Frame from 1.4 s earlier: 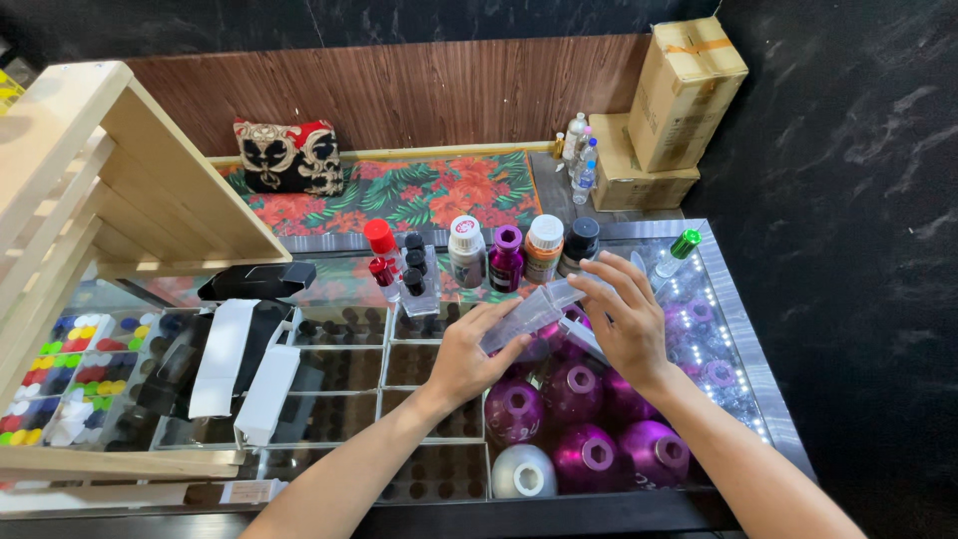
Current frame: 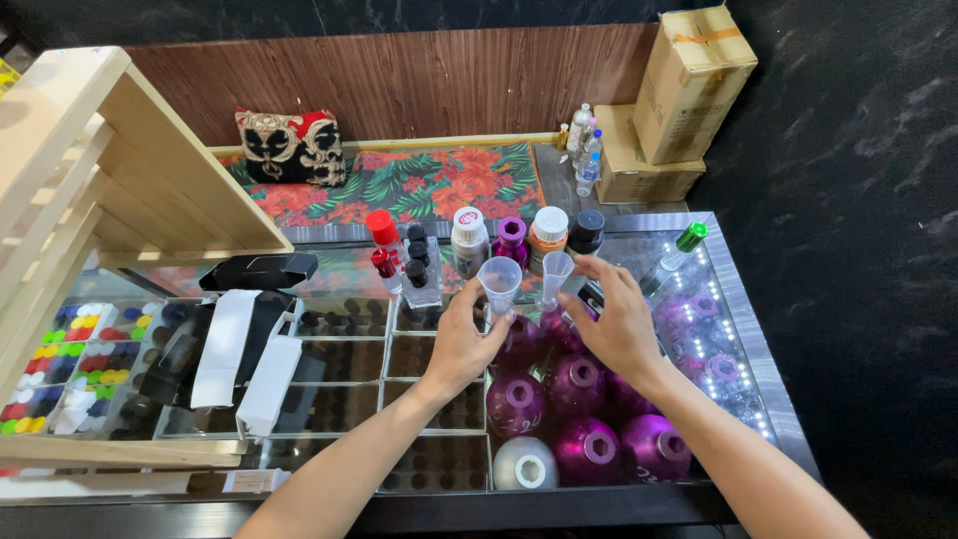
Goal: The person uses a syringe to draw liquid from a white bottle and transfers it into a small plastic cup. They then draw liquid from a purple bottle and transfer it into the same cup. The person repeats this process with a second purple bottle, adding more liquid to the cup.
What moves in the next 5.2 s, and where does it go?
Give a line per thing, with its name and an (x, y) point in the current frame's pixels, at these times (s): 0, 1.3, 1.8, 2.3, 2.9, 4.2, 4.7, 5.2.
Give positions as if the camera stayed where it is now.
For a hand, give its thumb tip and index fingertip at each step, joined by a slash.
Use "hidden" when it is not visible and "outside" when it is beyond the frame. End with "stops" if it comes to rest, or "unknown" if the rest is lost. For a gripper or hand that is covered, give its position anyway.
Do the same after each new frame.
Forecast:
large clear plastic measuring cup: (498, 289) (497, 318) (516, 322) (534, 321) stops
black handheld electric mixer: (593, 296) (617, 292) (662, 275) (637, 283) (629, 284) stops
left hand: (519, 314)/(497, 276) (511, 325)/(510, 294) (510, 328)/(516, 301) (532, 343)/(535, 304) stops
right hand: (561, 299)/(578, 261) (648, 260)/(619, 260) (718, 268)/(690, 246) (681, 267)/(670, 251) (668, 269)/(661, 249) stops

